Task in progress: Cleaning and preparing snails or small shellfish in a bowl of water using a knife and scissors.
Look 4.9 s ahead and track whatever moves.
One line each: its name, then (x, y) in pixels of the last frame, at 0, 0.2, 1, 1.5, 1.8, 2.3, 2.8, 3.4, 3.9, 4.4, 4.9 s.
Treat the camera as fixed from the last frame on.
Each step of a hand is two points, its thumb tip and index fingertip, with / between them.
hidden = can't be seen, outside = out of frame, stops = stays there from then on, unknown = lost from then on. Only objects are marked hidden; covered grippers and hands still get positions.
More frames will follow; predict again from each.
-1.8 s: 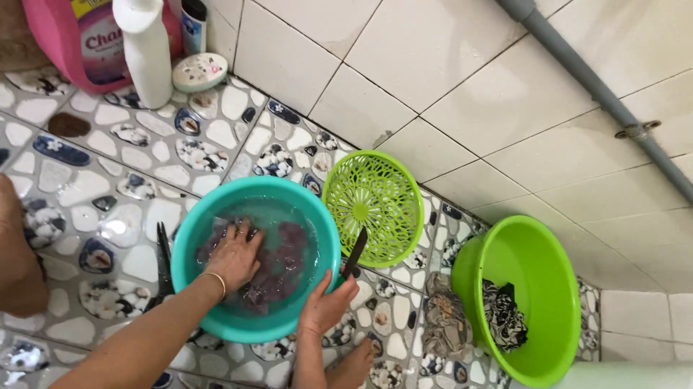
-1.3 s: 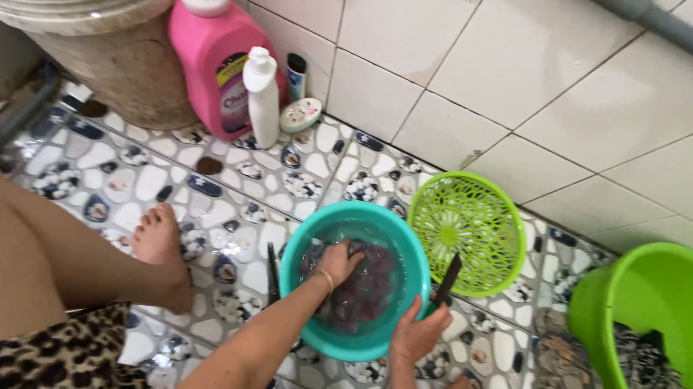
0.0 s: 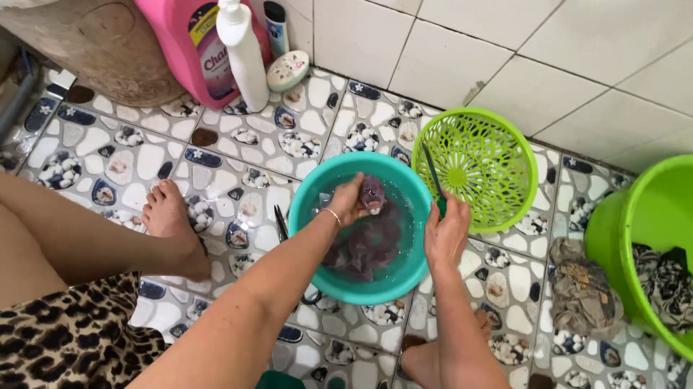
green-handled knife: (437, 188) (432, 204) (453, 210) (450, 212) (450, 211) (450, 213) (450, 215) (471, 279) (440, 267) stops
purple seafood piece: (371, 194) (373, 195) (455, 163) stops
purple seafood piece: hidden hidden hidden hidden hidden (348, 208) (343, 201) (354, 209) (329, 227) (323, 228) (322, 223)
left hand: (361, 172)/(374, 183) (365, 173)/(378, 184) (414, 162)/(415, 151) (366, 219)/(377, 210) (353, 221)/(362, 208) (354, 211)/(350, 191) (349, 201)/(346, 195) (346, 206)/(350, 209) (325, 224)/(327, 218) (313, 217)/(324, 210) (317, 208)/(332, 199)
right hand: (433, 205)/(444, 192) (430, 220)/(440, 207) (435, 223)/(456, 223) (432, 226)/(454, 226) (432, 225)/(453, 225) (432, 226)/(454, 227) (433, 227)/(454, 228) (465, 283)/(467, 289) (414, 237)/(412, 224) (361, 231)/(355, 221) (336, 254)/(324, 208)

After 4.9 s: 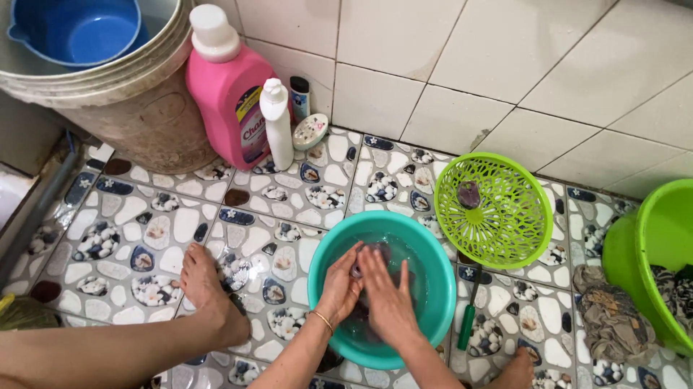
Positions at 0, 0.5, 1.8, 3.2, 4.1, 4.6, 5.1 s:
purple seafood piece: (358, 267) (357, 264) (358, 270) (372, 272) (376, 288) (383, 280) (454, 233)
left hand: (351, 253)/(364, 243) (349, 254)/(362, 245) (354, 256)/(367, 256) (361, 262)/(373, 253) (355, 292)/(361, 267) (371, 280)/(375, 278) (358, 276)/(361, 269)
right hand: (376, 296)/(361, 254) (377, 289)/(370, 245) (381, 302)/(366, 257) (390, 303)/(386, 252) (393, 317)/(401, 280) (395, 282)/(393, 274) (453, 261)/(444, 255)

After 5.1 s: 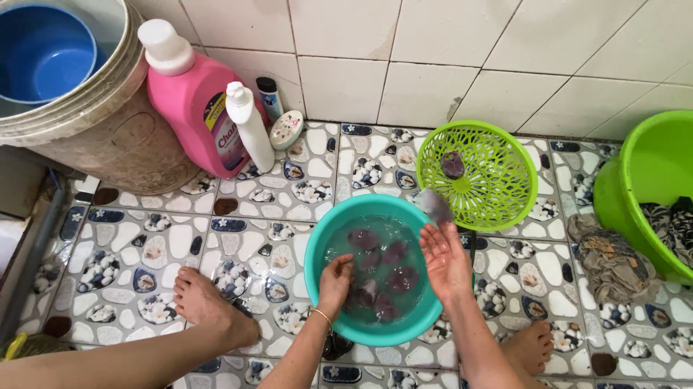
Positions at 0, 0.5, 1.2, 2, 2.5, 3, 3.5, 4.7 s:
purple seafood piece: (434, 205) (489, 194) stops
purple seafood piece: hidden hidden (358, 263) (348, 267) (347, 265) (349, 267) (347, 270) (438, 206)
left hand: (351, 263)/(353, 256) (352, 265)/(355, 257) (340, 255)/(360, 257) (342, 255)/(351, 257) (333, 251)/(350, 252) (333, 253)/(348, 251) (341, 252)/(358, 255) (339, 258)/(343, 248)
right hand: (438, 233)/(429, 228) (394, 300)/(394, 271) (400, 273)/(394, 261) (375, 292)/(352, 250) (372, 302)/(352, 255) (378, 265)/(370, 259) (366, 288)/(353, 247) (439, 186)/(438, 189)

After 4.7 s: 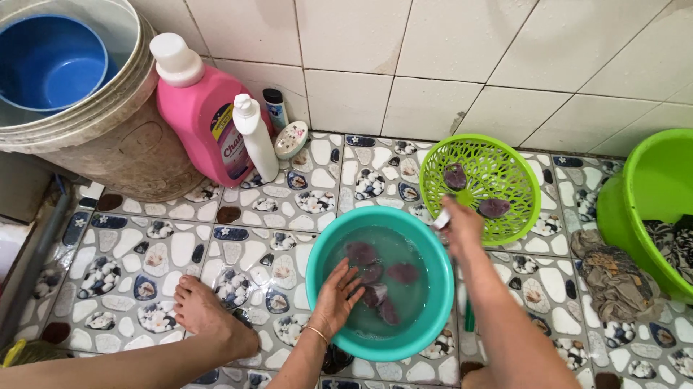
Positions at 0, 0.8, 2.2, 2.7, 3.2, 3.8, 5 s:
purple seafood piece: (443, 218) (454, 197) stops
purple seafood piece: hidden hidden (365, 278) (355, 280) (381, 276) (371, 279) (375, 279)
left hand: (343, 268)/(347, 259) (346, 270)/(349, 260) (348, 266)/(365, 263) (344, 266)/(365, 261) (361, 270)/(376, 267) (366, 271)/(375, 267) (375, 277)/(375, 268)
right hand: (444, 199)/(443, 201) (393, 274)/(393, 251) (396, 287)/(389, 275) (379, 309)/(361, 271) (376, 278)/(378, 270) (384, 277)/(378, 270) (390, 273)/(390, 260)

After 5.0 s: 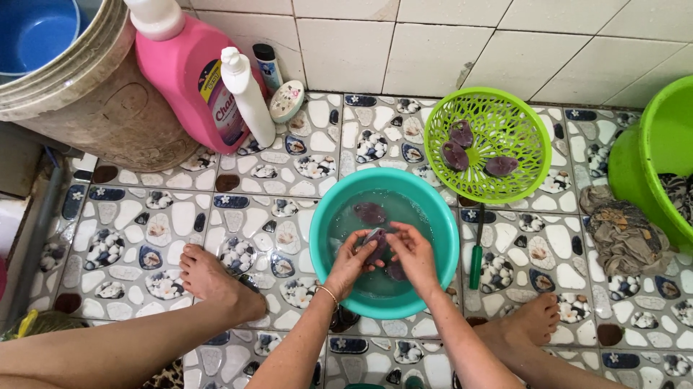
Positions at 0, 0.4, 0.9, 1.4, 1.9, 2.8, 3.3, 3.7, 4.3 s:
left hand: (375, 243)/(375, 234) (380, 246)/(380, 238) (374, 241)/(382, 236) (378, 246)/(379, 236) (379, 247)/(380, 239) (380, 244)/(384, 240) (378, 243)/(385, 240) (382, 244)/(388, 242) (379, 248)/(375, 246)
right hand: (389, 238)/(390, 225) (393, 237)/(396, 236) (408, 235)/(408, 234) (386, 233)/(389, 232) (390, 234)/(394, 233) (387, 235)/(390, 234) (396, 236)/(395, 237) (397, 240)/(395, 241) (387, 254)/(394, 252)

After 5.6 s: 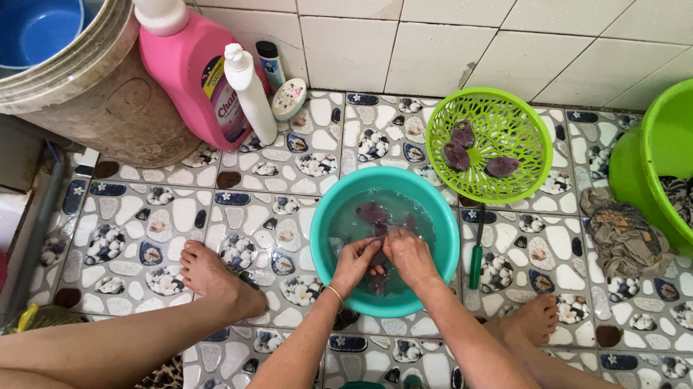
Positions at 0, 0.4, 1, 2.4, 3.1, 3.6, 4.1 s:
left hand: (377, 243)/(384, 243) (379, 241)/(383, 244) (372, 234)/(378, 235) (374, 239)/(375, 248) (378, 243)/(384, 238) (364, 258)/(371, 241) (376, 251)/(371, 234)
right hand: (387, 244)/(393, 239) (386, 242)/(393, 241) (397, 237)/(393, 238) (377, 246)/(385, 242) (390, 242)/(387, 248) (408, 253)/(411, 247) (382, 260)/(384, 231)

